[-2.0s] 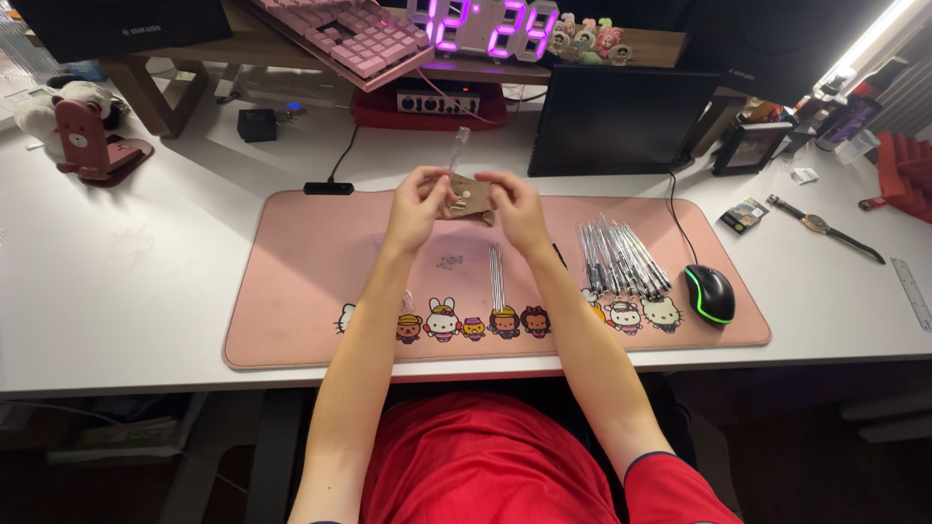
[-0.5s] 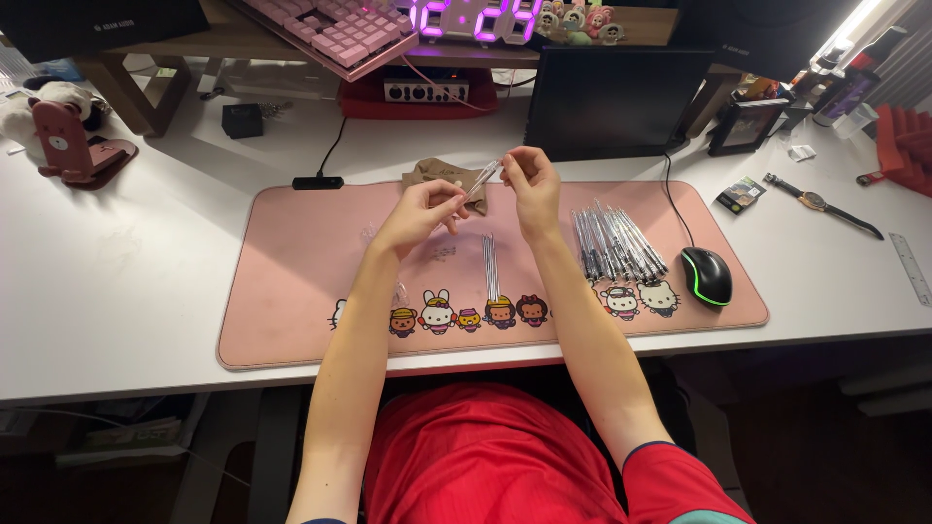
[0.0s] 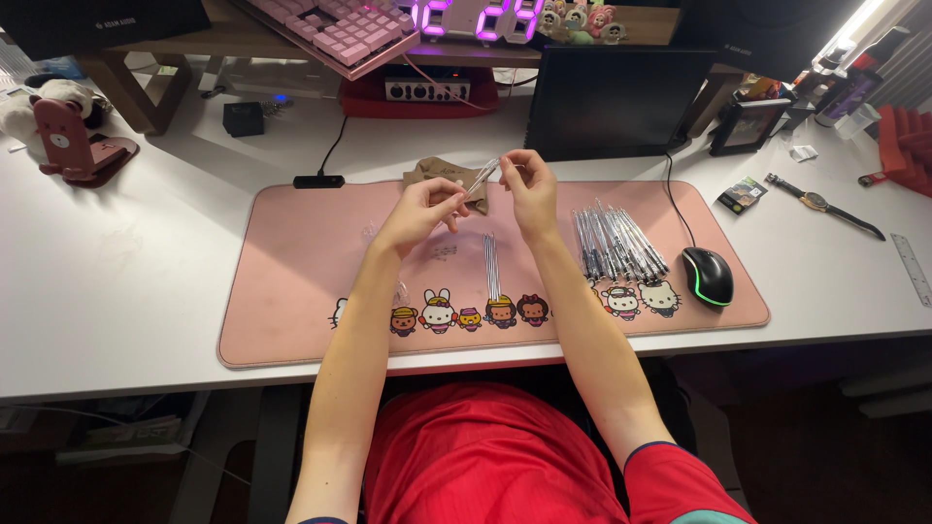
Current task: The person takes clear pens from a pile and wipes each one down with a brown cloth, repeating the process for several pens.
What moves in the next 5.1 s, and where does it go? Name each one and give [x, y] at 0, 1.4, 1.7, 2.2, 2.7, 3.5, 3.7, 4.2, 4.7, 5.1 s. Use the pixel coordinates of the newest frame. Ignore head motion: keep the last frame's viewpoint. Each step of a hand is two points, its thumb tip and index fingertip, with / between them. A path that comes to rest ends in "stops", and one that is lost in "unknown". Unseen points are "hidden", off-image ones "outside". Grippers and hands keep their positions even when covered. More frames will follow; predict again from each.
brown cloth: [444, 180] [444, 180] [444, 180] [444, 180] [444, 180] [442, 178] [432, 171] [458, 169] [464, 170] [465, 172]
clear pen barrel: [478, 180] [433, 178] [328, 238] [333, 245] [339, 253] stops
white pen refill: hidden hidden hidden hidden [414, 131] [406, 124] [406, 130] [457, 151] [467, 164] [465, 169]
left hand: [463, 197]/[468, 193] [441, 207]/[441, 196] [329, 246]/[319, 239] [361, 233]/[338, 222] [420, 153]/[425, 166] [409, 144]/[420, 155] [411, 148]/[421, 159] [456, 174]/[462, 178] [461, 183]/[463, 184] [457, 183]/[459, 182]
right hand: [504, 159]/[502, 156] [508, 236]/[512, 240] [498, 244]/[509, 250] [490, 224]/[505, 229] [442, 127]/[442, 132] [423, 198]/[423, 193] [447, 169]/[446, 163] [452, 168]/[454, 152] [466, 161]/[467, 162] [469, 156]/[471, 155]

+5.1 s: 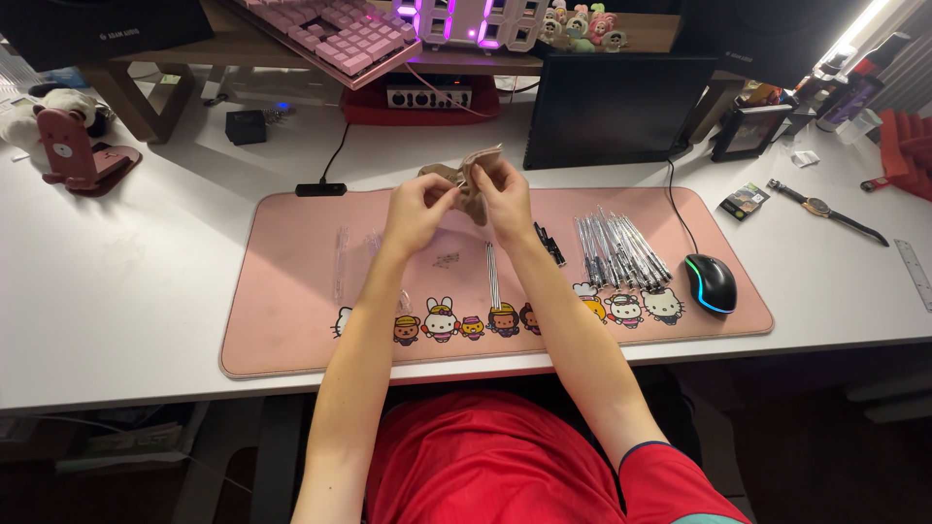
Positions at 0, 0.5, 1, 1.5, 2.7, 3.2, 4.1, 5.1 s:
white pen refill: [466, 178] [466, 182] [462, 172] [440, 175] [469, 169] [471, 187] [463, 166] [462, 160]
left hand: [458, 191]/[460, 191] [463, 193]/[465, 193] [441, 175]/[444, 177] [459, 175]/[460, 170] [464, 191]/[465, 190] [470, 194]/[470, 196] [458, 188]/[460, 187] [450, 180]/[452, 183]
right hand: [470, 165]/[472, 165] [484, 156]/[477, 162] [484, 155]/[483, 158] [473, 165]/[473, 164] [467, 169]/[466, 172] [484, 157]/[480, 163] [457, 173]/[456, 171] [503, 155]/[506, 154]

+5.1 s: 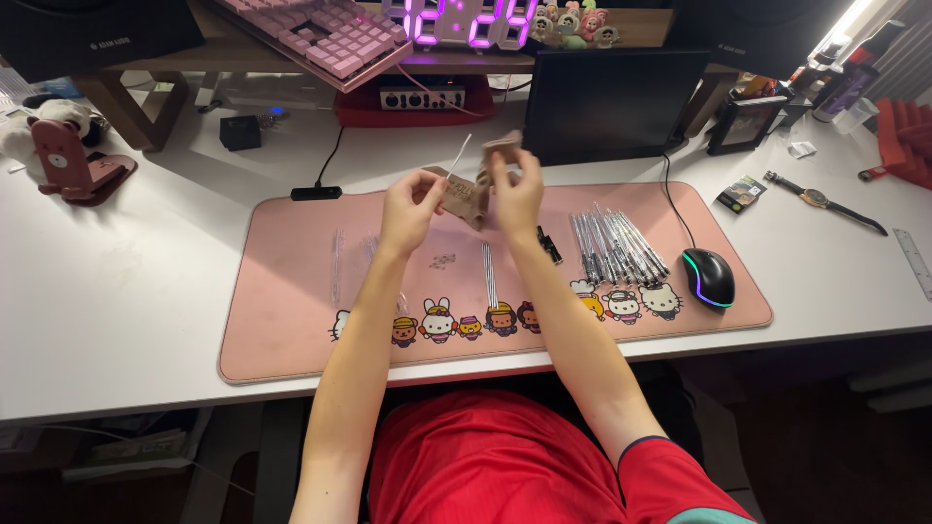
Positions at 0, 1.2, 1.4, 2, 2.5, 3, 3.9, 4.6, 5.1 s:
brown cloth: [472, 189] [446, 195] stops
clear pen barrel: [336, 265] [336, 265] [336, 265] [358, 220] [422, 221] [433, 245] [430, 243] [427, 238] [424, 233]
white pen refill: [456, 160] [469, 184] [470, 184] [478, 183] [492, 176] [490, 178] [485, 180] [449, 201] [434, 213]
left hand: [445, 181]/[447, 183] [341, 230]/[316, 227] [349, 244]/[325, 248] [380, 203]/[364, 212] [440, 194]/[444, 193] [454, 221]/[460, 224] [450, 221]/[456, 222] [444, 208]/[449, 206] [436, 201]/[442, 201]
right hand: [497, 154]/[500, 153] [480, 166]/[477, 158] [481, 166]/[480, 159] [491, 163]/[495, 148] [509, 158]/[520, 143] [512, 155]/[521, 143] [504, 157]/[513, 142] [461, 177]/[465, 164] [447, 184]/[443, 177]

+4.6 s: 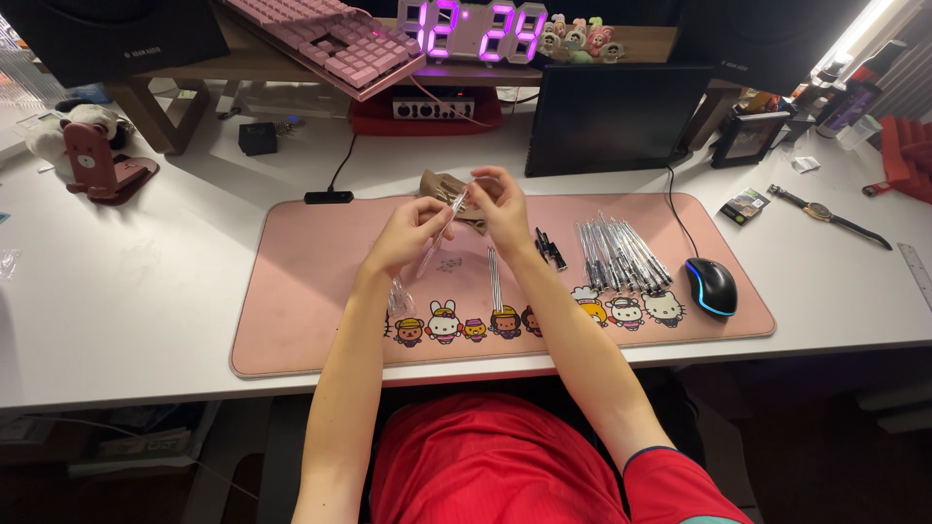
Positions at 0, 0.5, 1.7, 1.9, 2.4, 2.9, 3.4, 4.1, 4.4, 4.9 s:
brown cloth: [449, 195] [449, 195] [449, 195] [449, 195] [449, 195] [449, 195] [449, 195] [449, 195] [449, 195] [431, 181]
clear pen barrel: [435, 242] [432, 237] [433, 232] [433, 231] [434, 229] [346, 223] [334, 260] [335, 269] stops
white pen refill: [457, 207] [442, 218] hidden hidden hidden hidden hidden hidden hidden hidden
black pen clicker part: hidden hidden hidden hidden hidden hidden hidden [436, 177] [413, 183] [404, 170]
left hand: [452, 213]/[457, 211] [445, 206]/[450, 206] [444, 205]/[448, 205] [442, 202]/[446, 203] [440, 200]/[446, 202] [353, 201]/[345, 203] [337, 244]/[332, 253] [436, 189]/[433, 180] [416, 201]/[409, 187] [402, 186]/[398, 174]
right hand: [469, 184]/[473, 171] [455, 190]/[452, 183] [454, 193]/[449, 181] [449, 197]/[448, 174] [452, 198]/[448, 180] [543, 224]/[543, 222] [571, 253]/[572, 256] [434, 188]/[433, 187] [414, 187]/[413, 190] [443, 190]/[447, 185]

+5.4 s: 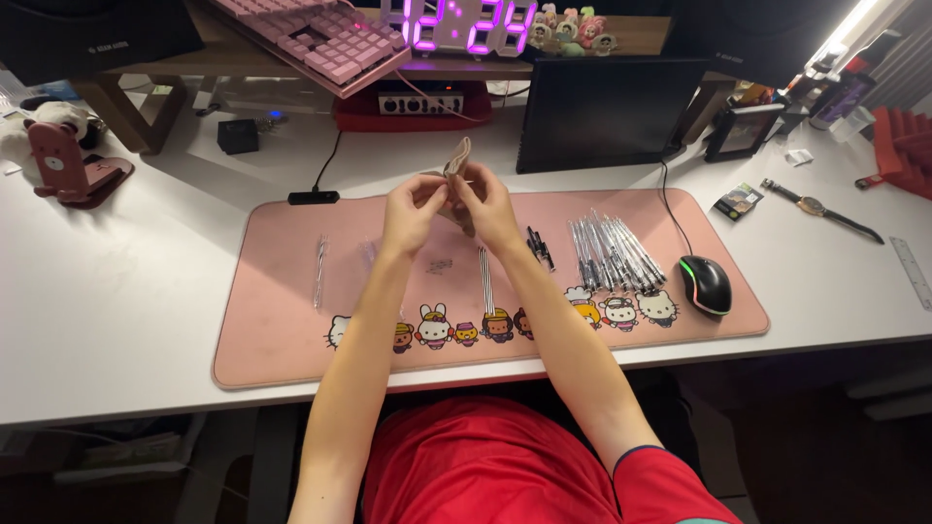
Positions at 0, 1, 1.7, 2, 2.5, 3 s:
brown cloth: [459, 183] [453, 197] [445, 207] [447, 207] [450, 206] [455, 202]
black pen clicker part: [446, 175] [442, 182] [439, 188] [443, 185] [443, 186] [436, 191]
right hand: [452, 179]/[453, 169] [461, 174]/[459, 171] [449, 186]/[443, 186] [450, 187]/[452, 186] [452, 185]/[451, 185] [459, 179]/[457, 177]

